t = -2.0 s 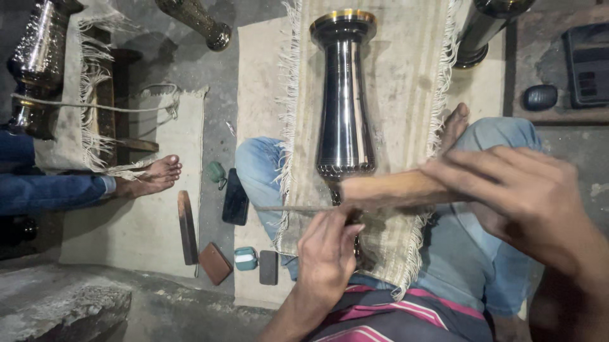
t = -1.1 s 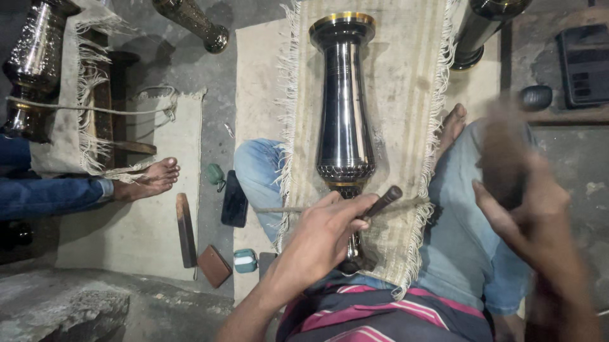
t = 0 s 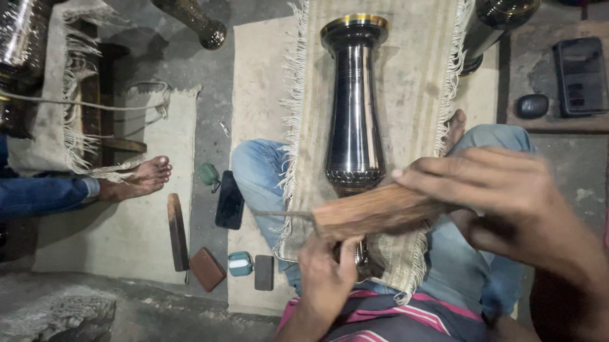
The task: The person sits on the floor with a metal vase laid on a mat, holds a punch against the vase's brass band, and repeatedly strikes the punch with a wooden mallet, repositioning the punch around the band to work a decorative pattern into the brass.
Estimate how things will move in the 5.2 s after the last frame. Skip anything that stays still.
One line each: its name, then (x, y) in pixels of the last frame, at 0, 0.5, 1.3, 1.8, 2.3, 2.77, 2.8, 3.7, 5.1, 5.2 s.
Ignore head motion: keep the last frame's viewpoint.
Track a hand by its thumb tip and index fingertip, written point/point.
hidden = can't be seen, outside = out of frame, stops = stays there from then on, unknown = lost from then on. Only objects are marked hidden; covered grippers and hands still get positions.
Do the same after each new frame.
wooden mallet: (390, 207) (380, 192) (461, 176) (505, 191) (378, 175) (357, 167) (357, 166) (435, 166) (359, 165) (358, 170)
dark metal punch: (337, 249) (343, 225) (379, 218) (379, 222) (341, 217) (331, 214) (331, 213) (358, 215) (331, 210) (330, 212)
left hand: (354, 236)/(351, 223) (354, 232)/(345, 212) (365, 237)/(373, 209) (362, 235)/(374, 212) (350, 234)/(346, 222) (348, 232)/(332, 209) (348, 232)/(330, 207) (359, 231)/(358, 213) (348, 229)/(343, 216) (349, 232)/(343, 221)
right hand: (455, 204)/(406, 171) (445, 190)/(395, 147) (503, 200)/(490, 140) (473, 210)/(475, 166) (448, 178)/(387, 137) (438, 170)/(371, 134) (439, 166)/(373, 131) (479, 197)/(446, 139) (430, 178)/(359, 140) (426, 171)/(353, 132)

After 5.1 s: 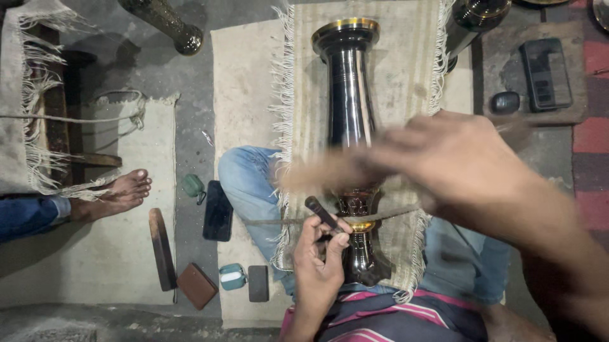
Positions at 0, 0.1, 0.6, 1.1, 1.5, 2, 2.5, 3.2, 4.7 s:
wooden mallet: (352, 168) (352, 173) (449, 173) (441, 189) (425, 198) (461, 180) (429, 215) (432, 211) (488, 156)
dark metal punch: (324, 215) (323, 217) (341, 219) (375, 214) (369, 214) (376, 212) (381, 216) (387, 220) (368, 218)
left hand: (343, 232)/(337, 219) (344, 235)/(337, 224) (354, 240)/(348, 222) (360, 244)/(367, 209) (358, 240)/(362, 213) (352, 240)/(367, 211) (356, 242)/(369, 219) (354, 244)/(378, 215) (360, 246)/(358, 218)
right hand: (422, 177)/(351, 143) (418, 170)/(345, 136) (422, 215)/(429, 167) (449, 213)/(468, 171) (441, 223)/(449, 174) (448, 226)/(448, 185) (445, 244)/(441, 201) (444, 232)/(463, 195) (459, 200)/(482, 157)

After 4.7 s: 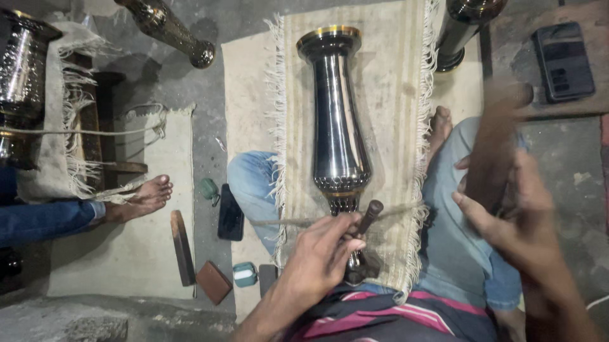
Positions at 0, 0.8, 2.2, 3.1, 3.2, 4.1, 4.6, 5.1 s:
wooden mallet: (495, 152) (447, 208) (392, 182) (444, 166) (421, 194) (483, 194) (460, 221) (509, 183)
dark metal punch: (368, 218) (380, 222) (352, 220) (366, 224) (368, 226) (383, 232) stops
left hand: (361, 245)/(358, 217) (366, 243)/(369, 220) (353, 243)/(350, 223) (362, 247)/(359, 220) (362, 247)/(361, 221) (366, 249)/(377, 221) (367, 253)/(386, 231) (352, 245)/(376, 225)
right hand: (465, 199)/(488, 152) (476, 231)/(463, 193) (450, 193)/(417, 151) (448, 206)/(441, 146) (472, 212)/(453, 161) (494, 219)/(497, 174) (495, 234)/(508, 197) (483, 217)/(476, 185)

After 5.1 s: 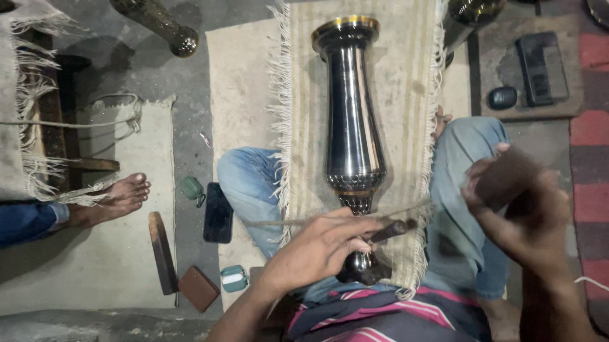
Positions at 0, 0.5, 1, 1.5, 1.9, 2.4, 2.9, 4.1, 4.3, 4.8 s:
wooden mallet: (502, 181) (456, 152) (381, 182) (390, 165) (416, 192) (498, 186) (452, 186) (387, 156) (358, 156) (382, 224)
dark metal punch: (386, 232) (349, 223) (342, 223) (356, 221) (364, 227) (378, 236) (375, 226) (337, 216) (331, 215) (301, 220)
left hand: (353, 244)/(378, 223) (352, 241)/(354, 226) (352, 241)/(349, 227) (355, 240)/(354, 221) (360, 242)/(361, 219) (355, 249)/(369, 235) (364, 243)/(367, 223) (352, 237)/(350, 226) (350, 236)/(347, 227) (332, 235)/(316, 219)
right hand: (477, 213)/(472, 183) (459, 175)/(458, 113) (451, 185)/(402, 146) (462, 185)/(423, 133) (462, 201)/(446, 154) (483, 213)/(478, 183) (496, 215)/(481, 167) (447, 184)/(412, 146) (438, 182)/(384, 141) (441, 247)/(416, 215)

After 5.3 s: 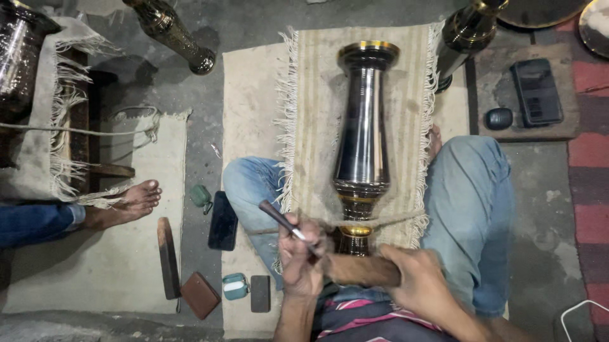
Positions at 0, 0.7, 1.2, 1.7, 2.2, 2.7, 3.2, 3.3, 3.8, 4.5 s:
wooden mallet: (366, 271) (478, 228) (481, 173) (409, 198) (477, 190) (472, 199) (395, 173) (381, 185) (381, 187) (427, 185)
dark metal punch: (289, 228) (355, 222) (355, 222) (361, 225) (380, 222) (383, 223) (350, 224) (348, 230) (347, 225) (359, 222)
left hand: (304, 243)/(298, 221) (359, 240)/(350, 219) (356, 240)/(347, 218) (355, 242)/(355, 222) (353, 246)/(372, 213) (354, 246)/(376, 219) (353, 243)/(344, 224) (353, 247)/(343, 231) (352, 240)/(344, 219) (359, 241)/(355, 221)
right hand: (390, 287)/(379, 258) (413, 231)/(432, 211) (454, 200)/(463, 173) (461, 214)/(452, 182) (459, 209)/(470, 187) (441, 213)/(457, 199) (442, 205)/(423, 170) (435, 201)/(417, 164) (437, 201)/(392, 143) (461, 216)/(439, 163)

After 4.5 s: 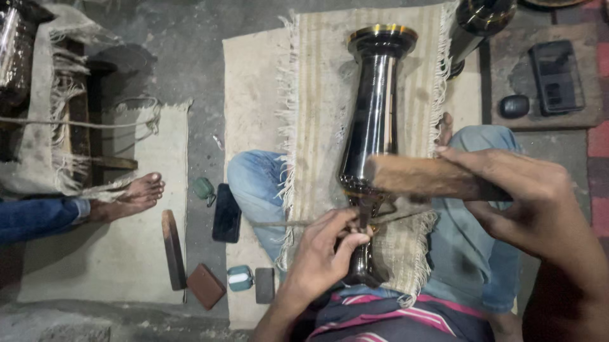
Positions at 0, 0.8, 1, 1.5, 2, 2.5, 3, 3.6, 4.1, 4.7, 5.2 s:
wooden mallet: (436, 178) (471, 165) (399, 163) (369, 187) (344, 123) (395, 184) (477, 172) (407, 181) (356, 149) (367, 162) (488, 183)
dark metal punch: (364, 216) (368, 217) (353, 212) (342, 226) (335, 214) (356, 220) (367, 225) (363, 220) (335, 211) (328, 217) (388, 224)
left hand: (364, 235)/(360, 215) (360, 237)/(362, 216) (358, 235)/(358, 224) (355, 237)/(349, 223) (353, 233)/(340, 209) (360, 236)/(360, 220) (359, 238)/(366, 219) (358, 236)/(359, 219) (352, 232)/(349, 220) (349, 235)/(343, 227) (376, 247)/(382, 218)
right hand: (471, 210)/(449, 155) (455, 196)/(453, 137) (440, 184)/(412, 132) (435, 196)/(366, 151) (397, 171)/(362, 107) (454, 204)/(418, 145) (471, 190)/(485, 136) (475, 202)/(432, 153) (432, 174)/(387, 142) (423, 182)/(392, 137) (447, 213)/(460, 199)

